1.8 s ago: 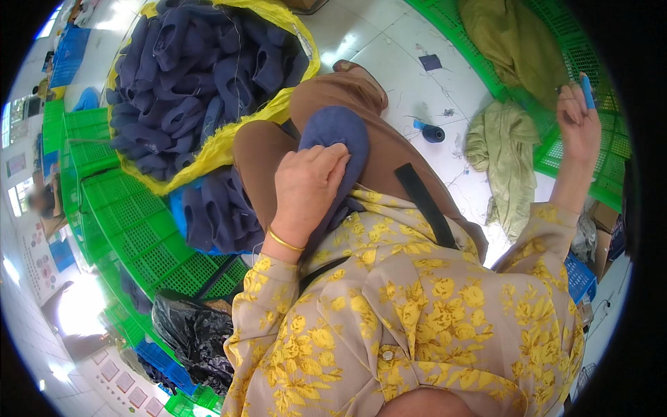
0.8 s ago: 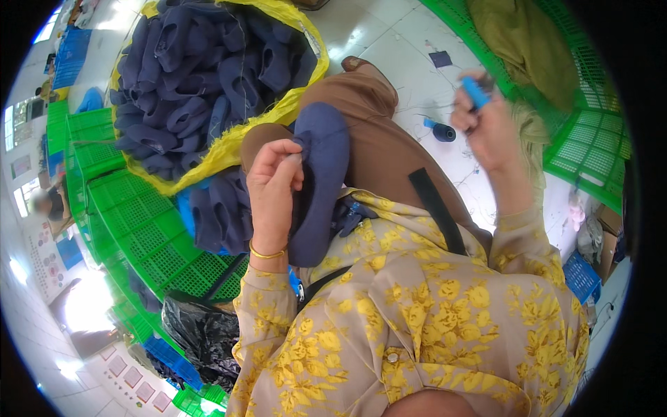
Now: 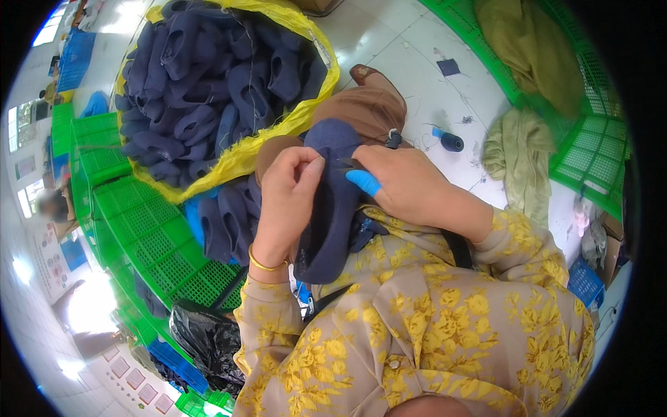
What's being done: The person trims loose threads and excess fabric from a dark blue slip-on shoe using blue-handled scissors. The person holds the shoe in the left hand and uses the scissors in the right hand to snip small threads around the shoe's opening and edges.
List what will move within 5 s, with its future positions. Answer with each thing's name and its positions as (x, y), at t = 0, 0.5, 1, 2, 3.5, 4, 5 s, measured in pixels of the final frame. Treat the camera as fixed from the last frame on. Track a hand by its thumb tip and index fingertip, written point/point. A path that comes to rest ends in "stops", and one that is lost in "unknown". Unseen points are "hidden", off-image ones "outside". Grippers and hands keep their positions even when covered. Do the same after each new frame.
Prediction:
dark blue slip-on shoe: (331, 200) (331, 202) (335, 206) (335, 206) (315, 188) (314, 199) (112, 337)
black thread snips: (361, 164) (365, 160) (359, 161) (348, 167) (356, 166) (356, 154) (513, 91)
left hand: (320, 162)/(320, 162) (310, 160)/(315, 160) (316, 169)/(324, 166) (315, 167)/(323, 168) (288, 186)/(276, 181) (271, 204)/(253, 207) (144, 293)/(144, 290)
right hand: (357, 177)/(364, 166) (348, 176)/(355, 161) (343, 174)/(351, 165) (361, 178)/(363, 167) (329, 195)/(332, 166) (335, 172)/(333, 169) (511, 83)/(500, 72)

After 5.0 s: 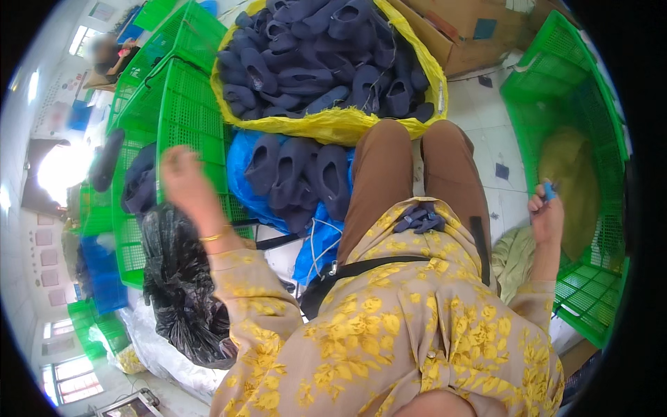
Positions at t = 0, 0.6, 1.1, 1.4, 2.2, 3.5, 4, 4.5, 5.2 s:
dark blue slip-on shoe: (332, 180) (336, 167) (444, 167) (449, 168) (454, 166) (443, 171) stops
black thread snips: (546, 192) (564, 215) (464, 212) (485, 205) (495, 215) (481, 246) (472, 262) (473, 265) (466, 269)
dark blue fabric bow: hidden hidden hidden (451, 210) (455, 205) (434, 237) (429, 250) (429, 253) (431, 258)
sewing needle: hidden hidden hidden hidden hidden (448, 233) (443, 247) (442, 249) (437, 255)
left hand: (183, 149)/(183, 149) (328, 181)/(325, 173) (394, 203)/(406, 190) (408, 210)/(411, 186) (411, 196)/(410, 185) (426, 237)/(430, 226) (421, 248)/(423, 244) (418, 250)/(420, 246) (429, 254)/(424, 246)
right hand: (547, 186)/(543, 177) (557, 210)/(558, 204) (442, 226)/(439, 218) (463, 208)/(460, 202) (466, 214)/(464, 206) (469, 245)/(462, 229) (466, 264)/(454, 243) (466, 267)/(453, 246) (467, 272)/(450, 255)

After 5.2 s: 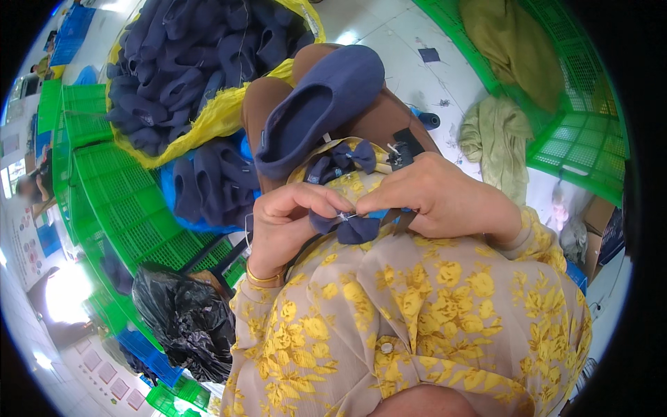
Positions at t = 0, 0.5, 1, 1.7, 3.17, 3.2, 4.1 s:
black thread snips: (399, 214) (398, 213) (399, 201) (397, 200) (390, 183) (390, 184) (397, 178)
dark blue fabric bow: (344, 223) (348, 223) (353, 216) (363, 214) (357, 199) stops
left hand: (340, 219)/(327, 214) (344, 216)/(334, 210) (342, 212)/(335, 200) (353, 214)/(351, 206) (352, 190)/(354, 194) stops
right hand: (405, 215)/(365, 210) (400, 213)/(360, 209) (400, 203)/(359, 200) (391, 213)/(368, 206) (369, 190)/(369, 180) stops

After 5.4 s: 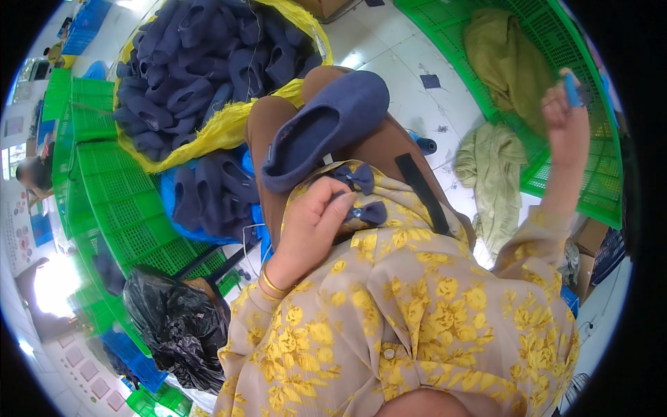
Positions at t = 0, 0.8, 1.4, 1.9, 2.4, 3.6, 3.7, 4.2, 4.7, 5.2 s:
dark blue slip-on shoe: (326, 126) (325, 144) (328, 145) (328, 145) (326, 148) (339, 145) stops
black thread snips: (576, 94) (396, 127) (398, 139) (394, 148) (393, 153) (391, 182) (391, 181) (385, 183) (381, 181) (377, 169)
dark blue fabric bow: (357, 212) (358, 138) (361, 145) (358, 149) (356, 151) (346, 166) stops
left hand: (348, 197)/(348, 201) (352, 180)/(349, 157) (345, 156)/(350, 153) (345, 157)/(347, 156) (343, 159)/(343, 159) (343, 161)/(349, 158) (343, 162)/(349, 157) (340, 167)/(348, 159) stops
right hand: (564, 83)/(554, 67) (373, 134)/(368, 132) (374, 147)/(375, 147) (371, 153)/(378, 152) (371, 155)/(377, 156) (380, 184)/(370, 171) (380, 183)/(368, 170) (379, 186)/(367, 174) (369, 186)/(361, 166) (369, 176)/(368, 151)

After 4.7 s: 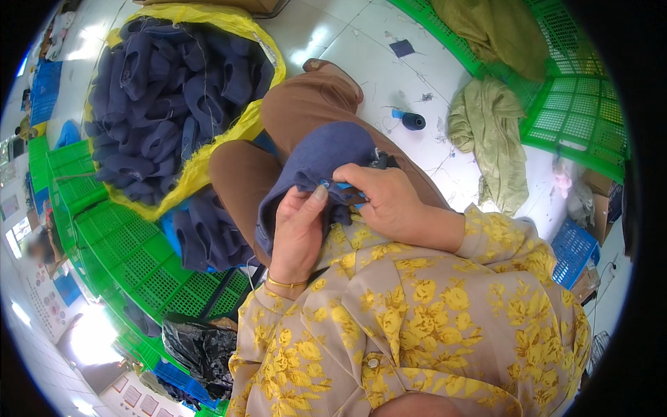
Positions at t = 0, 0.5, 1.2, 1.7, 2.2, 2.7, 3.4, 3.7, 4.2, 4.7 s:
dark blue slip-on shoe: (311, 169) (310, 168) (307, 169) (313, 174) (312, 173) (312, 173) (304, 177) stops
black thread snips: (367, 190) (359, 179) (394, 61) (511, 31) (372, 199) (362, 209) (359, 198) (373, 168) (376, 152) (360, 151)
dark blue fabric bow: (324, 188) (325, 188) (327, 184) (330, 190) (330, 193) (330, 190) (342, 178) (350, 178) (352, 174) (347, 172)
left hand: (320, 188)/(327, 173) (322, 190)/(329, 175) (328, 185)/(334, 183) (328, 191)/(337, 178) (328, 196)/(337, 179) (330, 192)/(336, 182) (341, 193)/(335, 194) (332, 185)/(337, 183) (337, 178)/(347, 180) (335, 176)/(347, 173)
right hand: (357, 196)/(341, 181) (353, 187)/(344, 164) (378, 52)/(359, 50) (485, 36)/(480, 31) (382, 195)/(353, 184) (376, 201)/(364, 190) (372, 191)/(364, 185) (380, 163)/(349, 163) (386, 156)/(357, 162) (354, 166)/(355, 150)

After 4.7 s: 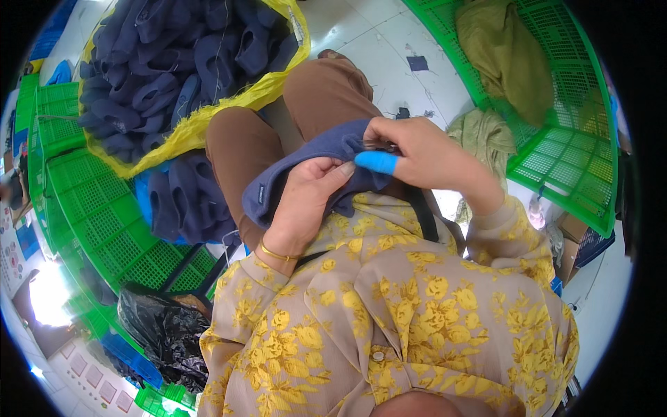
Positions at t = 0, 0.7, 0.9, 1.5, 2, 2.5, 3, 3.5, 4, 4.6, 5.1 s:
dark blue slip-on shoe: (313, 157) (309, 156) (308, 156) (241, 134) (243, 164) (251, 179) (259, 172) (264, 172) (268, 170) (276, 166) (278, 165)
black thread snips: (379, 146) (346, 178) (339, 189) (403, 74) (385, 94) (315, 191) (318, 203) (325, 206) (324, 204) stops
dark blue fabric bow: (361, 164) (335, 169) (327, 170) (303, 175) (287, 208) (279, 219) (286, 225) (293, 227) (293, 228) (298, 225) (300, 223)
sewing needle: hidden hidden hidden hidden hidden (286, 204) (292, 218) (298, 218) (296, 219) (298, 219) (300, 216)
left hand: (349, 165)/(360, 165) (350, 168)/(357, 160) (350, 171)/(356, 165) (292, 201)/(268, 183) (282, 216)/(268, 196) (273, 229)/(259, 222) (287, 234)/(276, 226) (291, 232)/(279, 224) (293, 232)/(280, 224) (295, 230)/(284, 221) (298, 228)/(288, 219)
right hand: (372, 159)/(373, 144) (370, 168)/(357, 164) (356, 169)/(339, 167) (355, 99)/(339, 92) (355, 117)/(347, 113) (311, 201)/(292, 197) (319, 204)/(300, 206) (337, 204)/(308, 211) (333, 203)/(304, 211) (326, 200)/(299, 211) (326, 201)/(301, 206)

